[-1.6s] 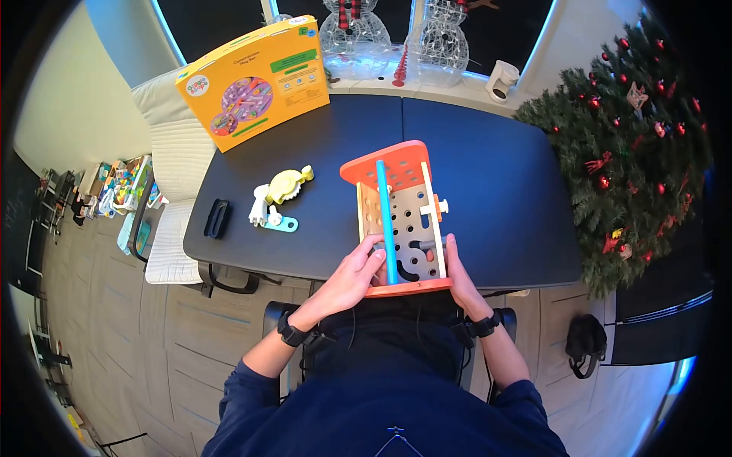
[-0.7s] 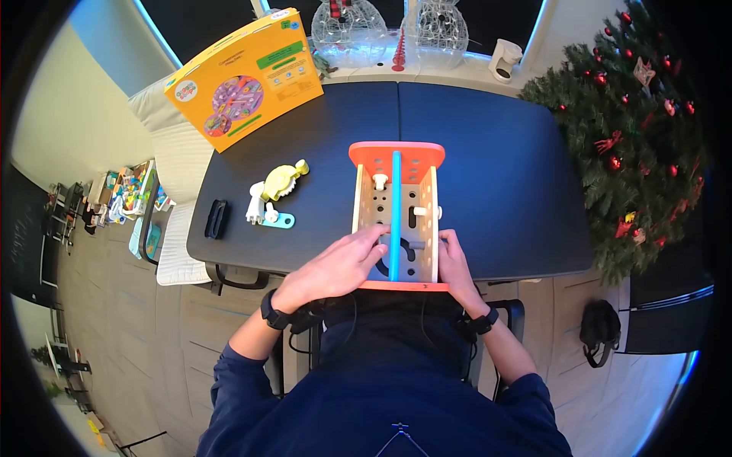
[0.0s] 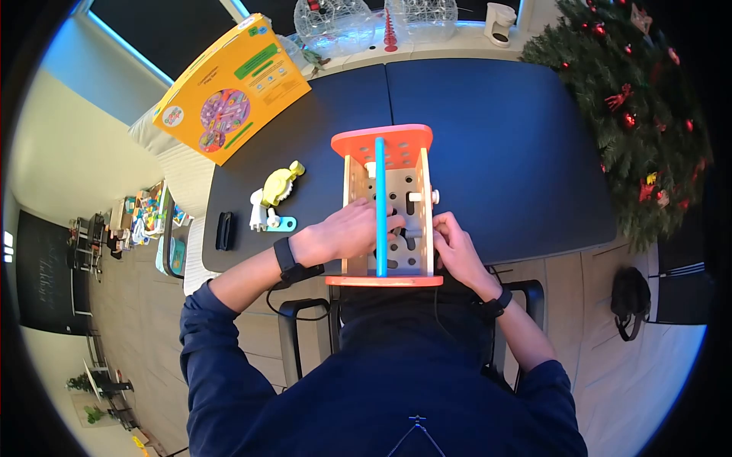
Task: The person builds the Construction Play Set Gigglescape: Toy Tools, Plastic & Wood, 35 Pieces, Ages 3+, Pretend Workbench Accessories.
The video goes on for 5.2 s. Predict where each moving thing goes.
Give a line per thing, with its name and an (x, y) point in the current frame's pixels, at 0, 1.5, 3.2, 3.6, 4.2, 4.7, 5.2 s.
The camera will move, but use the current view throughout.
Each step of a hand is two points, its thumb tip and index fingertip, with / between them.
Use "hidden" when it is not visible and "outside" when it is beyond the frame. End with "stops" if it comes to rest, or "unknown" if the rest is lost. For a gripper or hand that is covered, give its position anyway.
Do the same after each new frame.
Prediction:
left hand: (390, 239)/(398, 225) (401, 243)/(396, 228) (404, 234)/(398, 227) (405, 236)/(397, 229) (405, 227)/(399, 227) stops

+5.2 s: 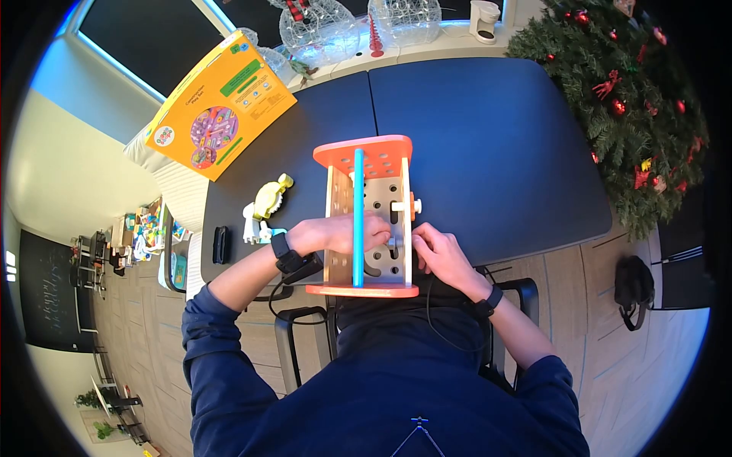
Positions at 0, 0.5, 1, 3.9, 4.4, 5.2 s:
left hand: (388, 236)/(383, 240) (392, 239)/(385, 238) (394, 239)/(388, 239) (397, 248)/(393, 240) stops

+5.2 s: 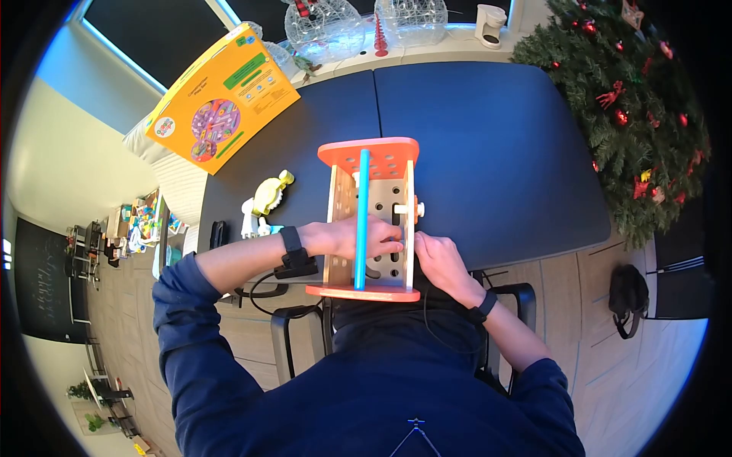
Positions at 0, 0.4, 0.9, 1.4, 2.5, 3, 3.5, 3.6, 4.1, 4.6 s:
wooden toy toolbox with orange ends: (368, 221) (368, 219) (366, 220) (368, 209) (359, 182) (359, 187) (353, 195) stops
white toy bolt: (263, 226) (263, 226) (263, 226) (263, 226) (263, 226) (261, 213) (260, 196) (277, 183) (406, 166) (405, 183)
left hand: (401, 248)/(390, 245) (401, 250)/(392, 245) (394, 246)/(385, 240) (348, 224)/(364, 215) (370, 224)/(388, 218) (270, 236)/(266, 226) (268, 204)/(257, 198) (282, 189)/(272, 182) (408, 172)/(397, 168) (410, 184)/(407, 171)
right hand: (415, 242)/(417, 243) (416, 244)/(417, 242) (416, 241)/(418, 242) (419, 221)/(422, 236) (395, 227)/(372, 214) (399, 229)/(372, 216) (400, 233)/(388, 215) (410, 219)/(398, 205) (432, 174)/(414, 162) (425, 180)/(403, 172)

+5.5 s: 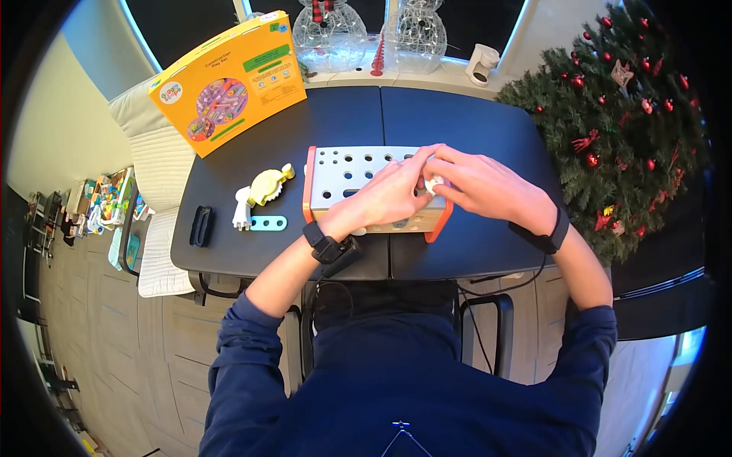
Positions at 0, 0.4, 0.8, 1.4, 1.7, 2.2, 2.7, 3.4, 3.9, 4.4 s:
left hand: (436, 201)/(436, 148) (431, 202)/(435, 140) (434, 200)/(437, 136) (431, 199)/(434, 138) (428, 205)/(436, 141) (436, 202)/(438, 134) (437, 207)/(439, 135) (438, 212)/(440, 132) (421, 202)/(438, 131) (419, 201)/(438, 132)

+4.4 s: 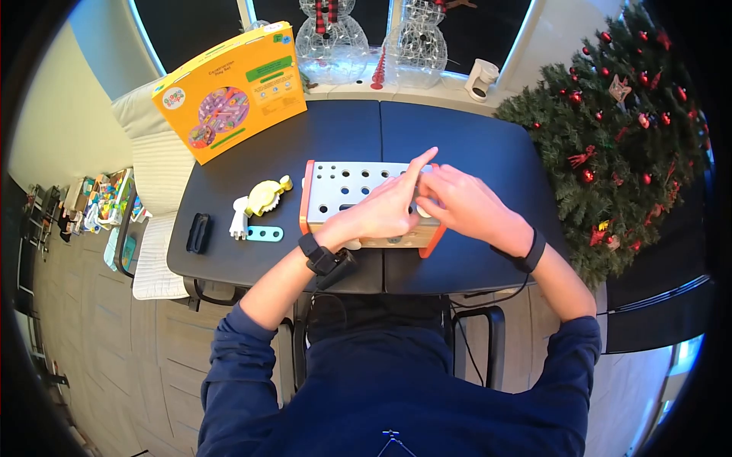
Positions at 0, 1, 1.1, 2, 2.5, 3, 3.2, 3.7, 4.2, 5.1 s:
teal three-hole strip: (264, 233) (264, 233) (264, 233) (264, 233) (264, 233) (277, 230) (279, 202) (332, 214) stops
yellow toy dinosaur piece: (267, 195) (267, 195) (267, 195) (267, 195) (267, 195) (267, 195) (267, 195) (267, 195) (267, 195) (304, 137)
left hand: (413, 218)/(434, 150) (409, 217)/(433, 152) (412, 218)/(435, 152) (424, 225)/(443, 168) (270, 196)/(276, 183) (264, 239)/(268, 222) (273, 221)/(272, 200) (312, 228)/(332, 203) (257, 201)/(263, 171) (300, 151)/(303, 126)
right hand: (428, 205)/(426, 195) (425, 214)/(420, 208) (423, 214)/(419, 207) (430, 208)/(436, 208) (409, 203)/(438, 207) stops

